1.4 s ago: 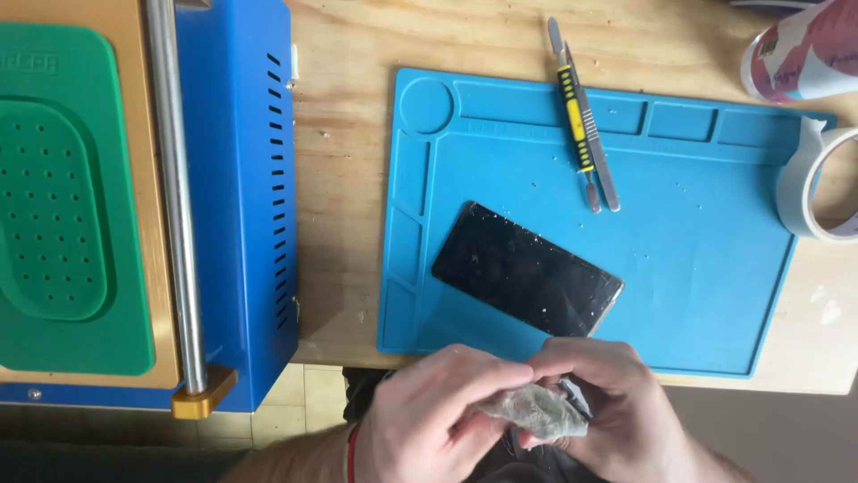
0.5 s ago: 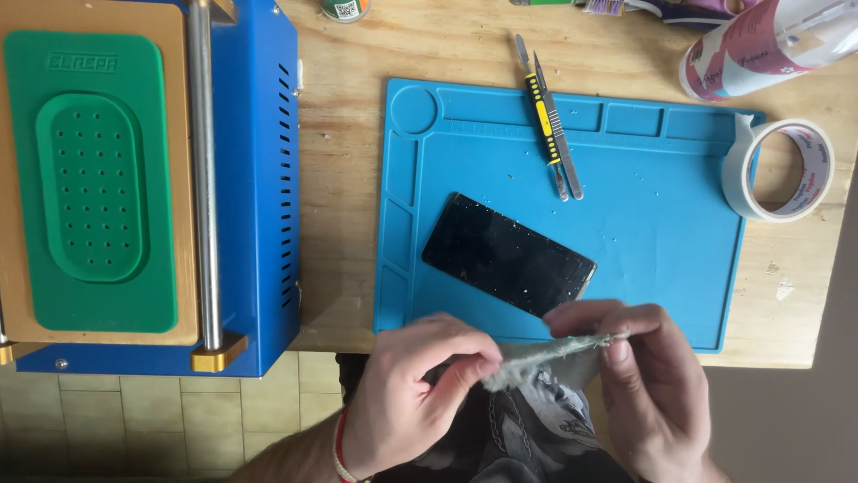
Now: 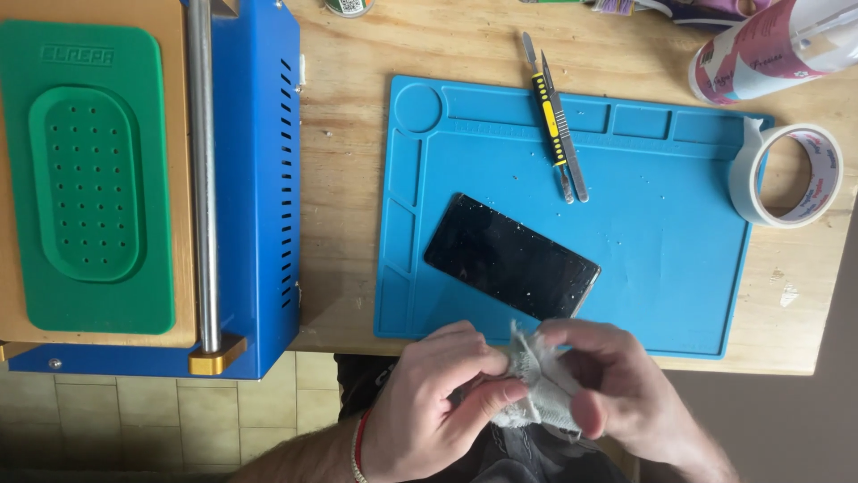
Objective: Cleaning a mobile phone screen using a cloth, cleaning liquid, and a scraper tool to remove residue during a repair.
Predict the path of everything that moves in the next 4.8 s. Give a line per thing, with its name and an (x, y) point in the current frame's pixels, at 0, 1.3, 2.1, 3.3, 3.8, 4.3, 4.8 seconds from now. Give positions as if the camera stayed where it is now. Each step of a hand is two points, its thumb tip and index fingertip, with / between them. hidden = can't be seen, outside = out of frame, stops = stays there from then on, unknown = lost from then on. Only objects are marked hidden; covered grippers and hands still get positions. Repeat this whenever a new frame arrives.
frayed grey-white cloth: (534, 389) (529, 282) (486, 252) (500, 278) (491, 280) (512, 284) (522, 291)
black mobile phone: (511, 259) (491, 241) (461, 244) (471, 239) (462, 240) (481, 244) (488, 248)
left hand: (528, 385)/(503, 392) (495, 281)/(486, 261) (487, 267)/(489, 258) (466, 266)/(477, 255) (463, 269)/(477, 258) (476, 277)/(483, 256) (467, 291)/(470, 302)
right hand: (591, 413)/(528, 365) (548, 262)/(547, 275) (503, 228)/(481, 226) (507, 231)/(513, 251) (493, 236)/(491, 237) (521, 251)/(502, 245) (531, 217)/(509, 195)

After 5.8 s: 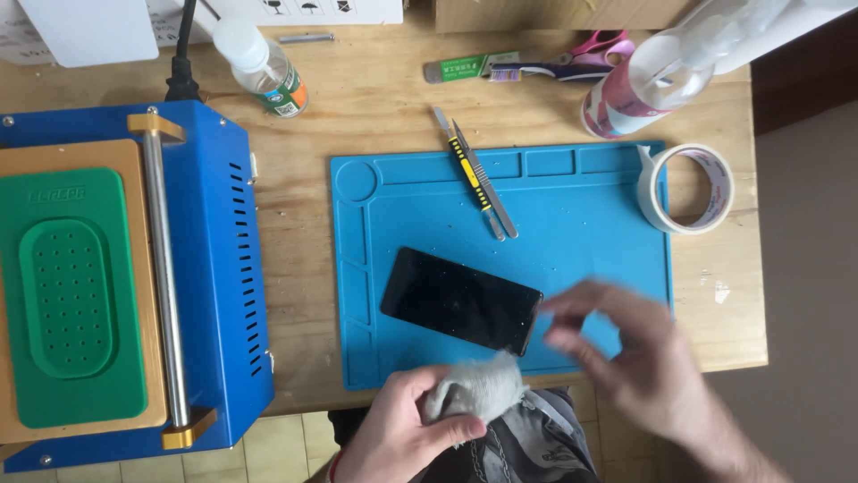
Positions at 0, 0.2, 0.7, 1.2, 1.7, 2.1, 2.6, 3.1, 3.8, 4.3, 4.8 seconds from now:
frayed grey-white cloth: (479, 389) (449, 391) (424, 389) (456, 398) (462, 401) (468, 424) (462, 426) (485, 369) (385, 257) (426, 272) (405, 261)
spray bottle with pink label: (650, 81) (650, 81) (686, 332) (545, 466) (533, 467) (672, 164) (656, 150) stops
left hand: (492, 420)/(482, 395) (455, 399)/(444, 409) (396, 393)/(408, 421) (431, 405)/(420, 439) (437, 408)/(426, 442) (480, 443)/(444, 455) (466, 439)/(471, 439) (464, 357)/(459, 365) (395, 333)/(390, 363) (397, 335)/(411, 310) (399, 332)/(409, 325)
right hand: (549, 340)/(541, 314) (696, 106)/(844, 6) (730, 342)/(667, 324) (524, 470)/(495, 417) outside/(486, 455) (676, 178)/(750, 120) (468, 464)/(445, 402) (481, 352)/(473, 344) (396, 270)/(393, 266) (444, 289)/(439, 288) (422, 271)/(412, 273)

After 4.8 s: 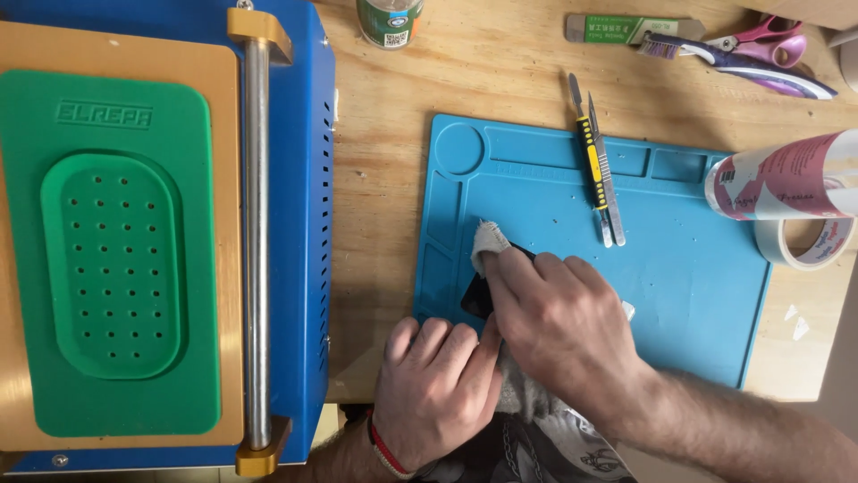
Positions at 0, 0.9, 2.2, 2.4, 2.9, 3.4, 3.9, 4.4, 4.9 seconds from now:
frayed grey-white cloth: (493, 255) (526, 339) (530, 356) (513, 419) outside (586, 456) (523, 395) stops
spray bottle with pink label: (786, 178) (786, 178) (786, 178) (786, 178) (786, 178) (786, 178) (776, 392) (597, 466) (603, 462)
left hand: (488, 340)/(495, 331) (455, 378)/(486, 358) (460, 369)/(493, 353) (499, 480)/(480, 389) outside outside/(589, 475) (507, 384)/(480, 415) (521, 402)/(538, 376) (508, 394)/(500, 424)
right hand: (516, 271)/(499, 269) (556, 267)/(529, 257) (564, 303)/(527, 281) (548, 432)/(525, 468) outside outside outside/(849, 306) outside/(563, 439) outside/(619, 440)

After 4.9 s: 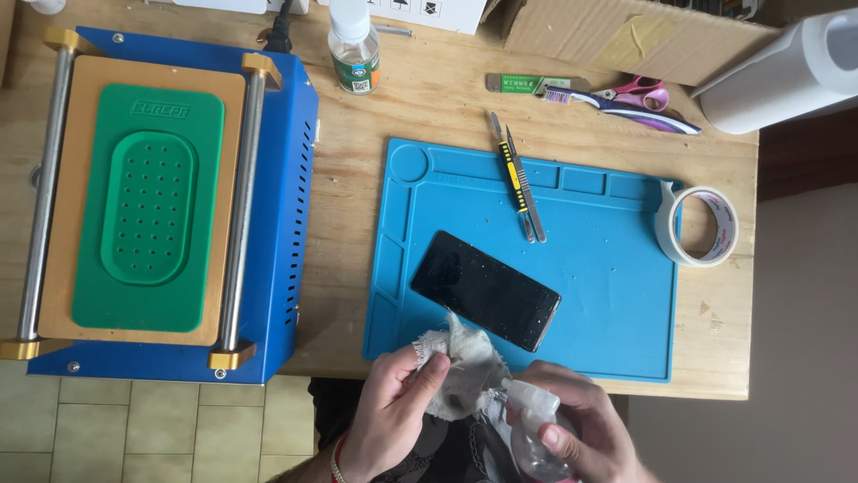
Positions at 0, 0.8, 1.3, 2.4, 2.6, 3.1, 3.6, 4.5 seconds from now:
frayed grey-white cloth: (464, 365) (473, 368) (463, 355) (459, 379) (455, 372) (505, 372) (509, 400) (483, 325)
spray bottle with pink label: (539, 436) (528, 438) (527, 416) (449, 62) (442, 86) stops
black mobile phone: (485, 290) (485, 290) (485, 290) (485, 290) (485, 290) (485, 290) (494, 286) (515, 258)
left hand: (446, 358)/(442, 391) (461, 365)/(480, 378) (450, 343)/(444, 382) (471, 401)/(474, 387) (467, 398)/(472, 378) (496, 349)/(479, 334) (455, 304)/(472, 215) (433, 303)/(434, 239)
right hand: (548, 434)/(529, 383) (548, 456)/(535, 406) (558, 415)/(505, 381) (426, 40)/outside (483, 300)/(432, 254) (511, 389)/(493, 389) (511, 407)/(522, 444) (464, 374)/(484, 336)

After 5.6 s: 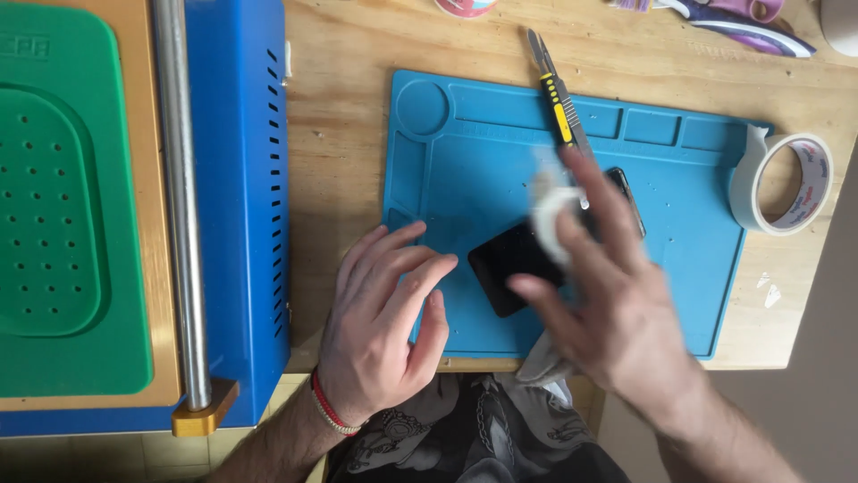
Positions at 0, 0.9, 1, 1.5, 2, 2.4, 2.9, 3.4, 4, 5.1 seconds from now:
frayed grey-white cloth: (552, 255) (589, 293) (569, 309) (639, 282) (636, 290) (647, 273) (660, 245) (647, 264) (605, 275) (647, 331)
black mobile phone: (543, 248) (543, 248) (543, 248) (573, 236) (613, 249) (632, 233) (646, 226) (641, 223) (646, 222) (643, 259)
left hand: (430, 293)/(452, 265) (436, 290)/(462, 268) (462, 304)/(488, 265) (476, 301)/(492, 260) (557, 385)/(581, 348) (585, 275)/(620, 233) (558, 262)/(614, 184) (562, 261)/(616, 185) (567, 260)/(613, 184) (549, 279)/(649, 200)
right hand: (515, 282)/(542, 214) (562, 385)/(590, 230) (541, 409)/(562, 277) (606, 330)/(653, 212) (651, 291)/(616, 232) (628, 323)/(648, 278) (618, 334)/(634, 243) (611, 386)/(615, 263) (565, 389)/(570, 273) (648, 383)/(649, 328)

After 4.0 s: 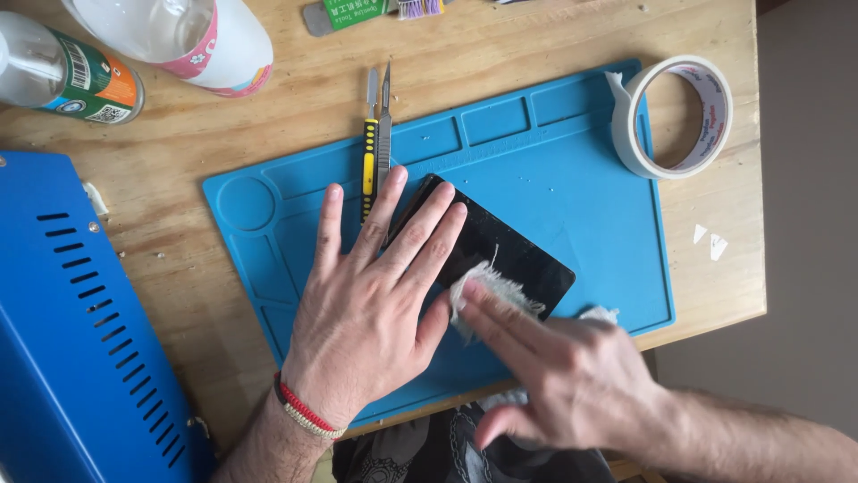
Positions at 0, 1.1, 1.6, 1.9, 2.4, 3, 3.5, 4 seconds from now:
frayed grey-white cloth: (493, 298) (569, 335) (498, 250) (493, 283) (450, 248) (466, 255) (487, 276) (474, 260)
black mobile phone: (480, 252) (480, 298) (461, 300) (468, 287) (445, 311) (438, 298) (440, 291) (432, 294)
left hand: (449, 293)/(463, 206) (441, 316)/(487, 222) (423, 311)/(444, 229) (452, 371)/(425, 313) (455, 396)/(436, 300) stops
right hand: (470, 438)/(458, 305) (579, 395)/(571, 331) (497, 374)/(500, 259) (482, 412)/(471, 299) (448, 384)/(428, 257) (485, 388)/(462, 245) (496, 402)/(470, 252) (482, 385)/(464, 232)

